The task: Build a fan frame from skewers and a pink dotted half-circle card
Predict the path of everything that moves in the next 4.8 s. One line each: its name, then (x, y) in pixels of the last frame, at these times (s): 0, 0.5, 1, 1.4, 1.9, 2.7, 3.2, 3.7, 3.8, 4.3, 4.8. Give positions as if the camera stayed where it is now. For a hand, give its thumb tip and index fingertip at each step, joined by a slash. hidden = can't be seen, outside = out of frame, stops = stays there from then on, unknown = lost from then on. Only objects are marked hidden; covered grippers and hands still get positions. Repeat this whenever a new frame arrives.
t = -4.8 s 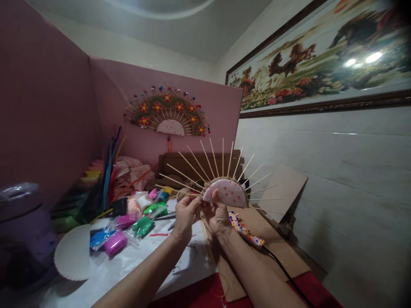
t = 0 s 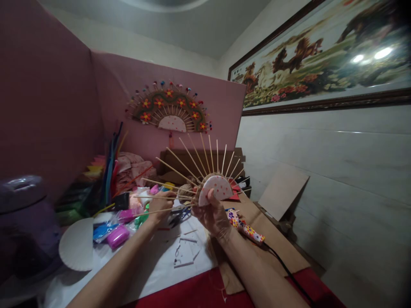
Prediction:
left hand: (170, 200)/(176, 195) (187, 208)/(189, 211) (195, 199)/(199, 195) (195, 195)/(194, 196) (195, 198)/(194, 195) (166, 181)/(164, 183) (163, 182)/(156, 186) (163, 174)/(160, 174) (163, 172)/(160, 173) (168, 182)/(163, 185) (192, 204)/(189, 207)

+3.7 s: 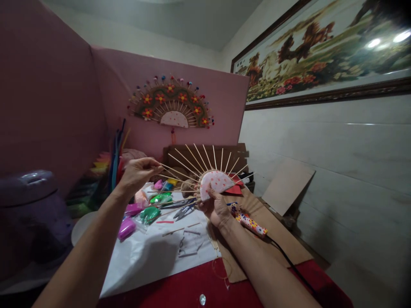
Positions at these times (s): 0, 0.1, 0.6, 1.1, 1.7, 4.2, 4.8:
pink dotted half-circle fan frame with skewers: (215, 184) (215, 184) (212, 183) (214, 184) (225, 182) (195, 206) (187, 210)
left hand: (165, 168)/(162, 169) (165, 167)/(162, 168) (170, 177)/(166, 180) (195, 198)/(192, 201) (199, 199)/(199, 192) (194, 180)/(194, 169) (194, 191)/(199, 173)
right hand: (206, 186)/(205, 187) (206, 186)/(205, 187) (206, 185)/(201, 187) (207, 185)/(202, 188) (218, 179)/(210, 187) unknown

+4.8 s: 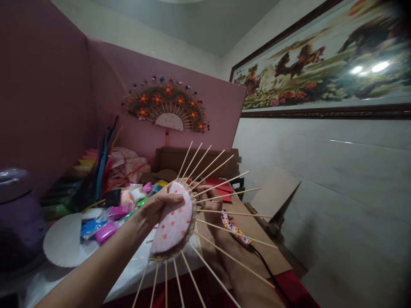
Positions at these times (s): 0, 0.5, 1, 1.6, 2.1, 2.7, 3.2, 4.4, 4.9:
pink dotted half-circle fan frame with skewers: (175, 219) (168, 214) (157, 215) (154, 215) (156, 215) (159, 213) (159, 213) (173, 213) (172, 213)
left hand: (183, 200)/(190, 181) (178, 193)/(182, 177) (172, 195)/(176, 183) (170, 196)/(174, 184) (169, 195)/(175, 181) (170, 191)/(177, 172) (172, 190)/(175, 176) (172, 183)/(170, 180) (170, 182)/(170, 178)

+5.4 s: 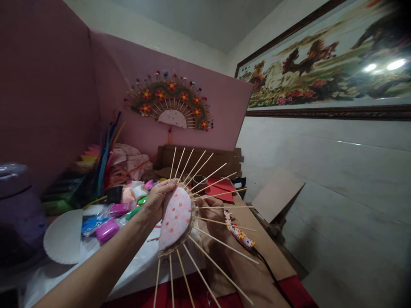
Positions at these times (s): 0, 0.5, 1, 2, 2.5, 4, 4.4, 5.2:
pink dotted half-circle fan frame with skewers: (176, 217) (179, 209) (175, 206) (174, 207) (178, 208) stops
left hand: (180, 185)/(180, 181) (185, 195)/(187, 194) (179, 189)/(180, 186) (181, 191)/(184, 191) (186, 193)/(189, 192) (183, 189)/(185, 188) (183, 190)/(186, 189) (183, 191)/(186, 192)
right hand: (196, 198)/(192, 202) (199, 197)/(200, 201) (203, 199)/(203, 200) (230, 200)/(226, 200) (232, 212)/(228, 209) (236, 223)/(227, 222) (237, 223)/(232, 224) (237, 230)/(230, 230)

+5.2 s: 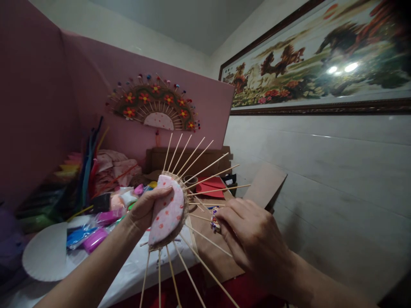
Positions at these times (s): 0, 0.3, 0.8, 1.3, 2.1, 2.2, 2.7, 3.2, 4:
left hand: (172, 193)/(176, 193) (173, 193)/(177, 194) (174, 195)/(179, 194) (174, 194)/(178, 194) (174, 194)/(178, 193) (173, 193)/(177, 192) (169, 189)/(173, 187) (168, 188)/(174, 185) (165, 182)/(173, 181)
right hand: (223, 222)/(217, 223) (222, 223)/(218, 224) (219, 226)/(221, 232) (215, 231)/(219, 239) (223, 224)/(220, 224) (231, 216)/(230, 220) (203, 215)/(195, 206) (188, 216)/(188, 210) (186, 218)/(181, 209)

